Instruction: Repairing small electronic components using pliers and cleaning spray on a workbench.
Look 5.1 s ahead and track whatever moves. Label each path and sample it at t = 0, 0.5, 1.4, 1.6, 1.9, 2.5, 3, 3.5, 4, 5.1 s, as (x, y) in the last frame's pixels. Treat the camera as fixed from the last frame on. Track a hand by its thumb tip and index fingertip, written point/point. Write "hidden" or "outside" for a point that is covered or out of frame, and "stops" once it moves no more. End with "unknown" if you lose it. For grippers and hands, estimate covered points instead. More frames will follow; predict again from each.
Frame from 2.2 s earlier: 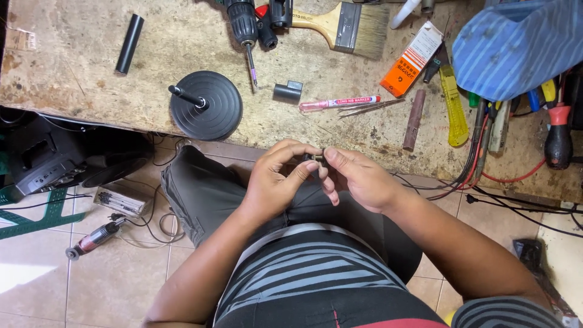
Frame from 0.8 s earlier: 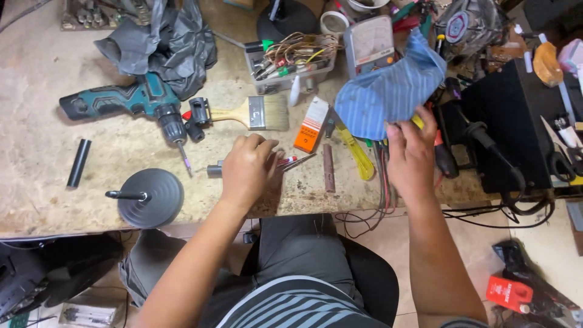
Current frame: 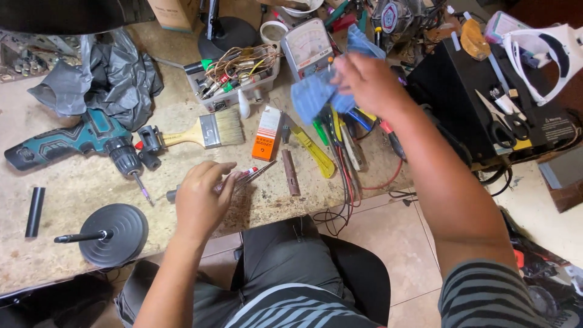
blue striped cloth: (330, 84) (318, 47) (322, 50) (322, 50) (322, 50) (319, 46) (317, 20) outside stops
white and yellow blade case: (352, 148) (352, 148) (358, 133) (345, 145) (329, 157) stops
left hand: (238, 174)/(235, 168) (222, 182)/(217, 176) (266, 195)/(265, 188) (260, 199)/(260, 192) (253, 201)/(246, 191) (255, 201)/(249, 191) (251, 198)/(247, 190) (254, 198)/(250, 191) (253, 200)/(251, 192) (249, 212)/(238, 185)
right hand: (339, 58)/(336, 78) (327, 8)/outside (355, 152)/(367, 151) (343, 162)/(354, 155) (321, 116)/(363, 68) (332, 63)/(350, 32) outside (359, 63)/(368, 55) (372, 89)/(376, 87) (348, 77)/(363, 79)

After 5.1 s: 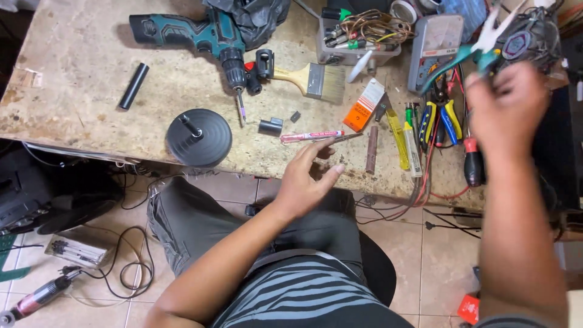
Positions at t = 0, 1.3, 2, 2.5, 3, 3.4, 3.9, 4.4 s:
teal-handled needle-nose pliers: (481, 50) (270, 161) (272, 170) stops
left hand: (341, 166)/(334, 138) (271, 173)/(255, 167) (273, 182)/(257, 172) (270, 176)/(256, 172) (269, 177)/(270, 155) (275, 179)/(281, 148) (275, 179)/(284, 151) (278, 186)/(279, 153)
right hand: (471, 81)/(487, 88) (320, 171)/(322, 159) (316, 174)/(322, 167) (316, 175)/(322, 168) (316, 174)/(322, 168) (316, 174)/(322, 169) (316, 175)/(323, 169) (322, 169)/(322, 162)

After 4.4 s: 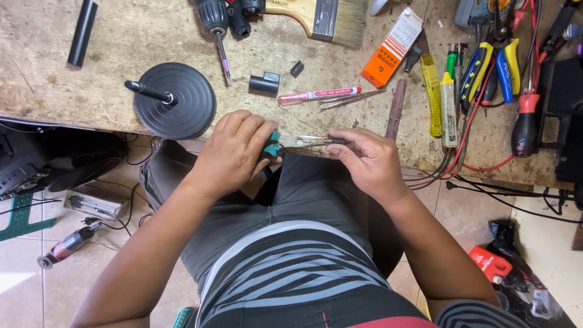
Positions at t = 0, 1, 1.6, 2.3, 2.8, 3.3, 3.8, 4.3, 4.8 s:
teal-handled needle-nose pliers: (274, 143) (283, 143) (283, 140) (289, 138) (284, 137) (279, 136) (295, 159) (294, 173) (294, 161)
black thumbscrew knob: (337, 141) (344, 147) (346, 142) (347, 140) (346, 136) (374, 123) hidden hidden hidden
left hand: (277, 159)/(277, 120) (277, 138)/(286, 120) (276, 144)/(286, 117) (281, 138)/(292, 116) (276, 146)/(286, 116) (281, 152)/(285, 117) (297, 171)/(311, 156) (293, 180)/(308, 180) (299, 171)/(307, 166)
right hand: (329, 143)/(330, 133) (341, 140)/(336, 165) (348, 139)/(336, 140) (350, 137)/(340, 142) (347, 143)/(340, 134) (366, 131)/(364, 121) (342, 129)/(337, 119) (345, 146)/(334, 146) (336, 143)/(338, 123)

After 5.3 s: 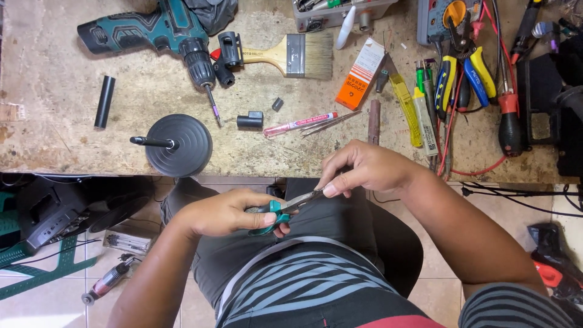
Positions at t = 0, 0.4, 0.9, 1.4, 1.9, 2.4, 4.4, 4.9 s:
teal-handled needle-nose pliers: (279, 211) (278, 217) (279, 213) (280, 211) (277, 201) (271, 193) (264, 167) (273, 142)
left hand: (275, 218)/(293, 216) (275, 225)/(293, 222) (278, 220)/(294, 218) (281, 218)/(286, 217) (279, 209)/(275, 211) (279, 201)/(283, 190) (254, 163)/(253, 153) (280, 149)/(269, 123)
right hand: (326, 195)/(318, 191) (325, 202)/(313, 199) (327, 196)/(317, 195) (327, 196)/(316, 192) (324, 184)/(312, 179) (308, 179)/(302, 168) outside outside

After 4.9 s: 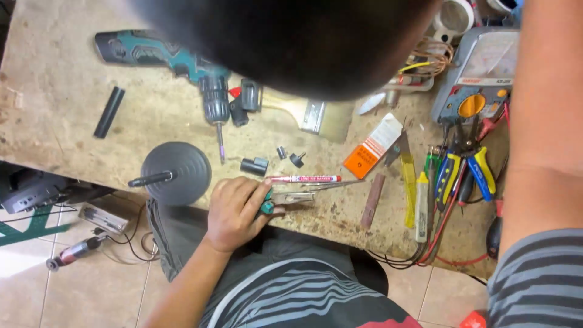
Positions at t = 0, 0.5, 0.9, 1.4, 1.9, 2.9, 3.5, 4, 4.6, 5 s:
teal-handled needle-nose pliers: (271, 200) (244, 217) (243, 218) (234, 238) (226, 230) (226, 230) (226, 229) (225, 233) (220, 232) (225, 230)
orange cleaner spray can: hidden (522, 221) (317, 258) (307, 275) (290, 260) (288, 260) (290, 259) (534, 115) outside hidden
left hand: (277, 206)/(272, 181) (250, 227)/(243, 198) (249, 229)/(242, 200) (249, 257)/(237, 220) (238, 241)/(225, 216) (237, 241)/(225, 215) (237, 240)/(225, 214) (239, 247)/(224, 220) (236, 244)/(222, 212) (241, 245)/(224, 212)
right hand: (563, 49)/(564, 42) (538, 170)/(537, 143) (296, 245)/(311, 210) (294, 266)/(303, 230) (274, 253)/(276, 222) (273, 254)/(275, 223) (273, 253)/(275, 222) outside outside outside

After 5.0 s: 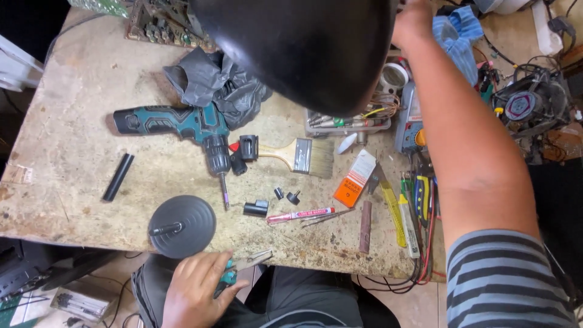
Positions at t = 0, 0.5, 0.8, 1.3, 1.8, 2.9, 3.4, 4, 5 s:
teal-handled needle-nose pliers: (231, 269) (241, 262) (238, 267) (237, 268) (237, 268) (239, 268) (239, 269) (240, 268) (251, 272)
black thumbscrew knob: (293, 198) (293, 196) (308, 191) (293, 252) (290, 255) (293, 252) (295, 251) (297, 251) (312, 257)
left hand: (248, 282)/(229, 250) (253, 275)/(241, 246) (250, 277)/(239, 249) (251, 278)/(238, 249) (250, 277)/(238, 249) (252, 277)/(242, 248) (252, 278)/(241, 249) (254, 279)/(242, 249) (264, 286)/(254, 250)
right hand: (377, 7)/outside (293, 206)/(292, 194) (292, 201)/(293, 194) (290, 259)/(288, 247) (287, 260)/(283, 258) (291, 252)/(289, 251) (290, 264)/(292, 244) (292, 263)/(292, 241) (311, 254)/(304, 255)

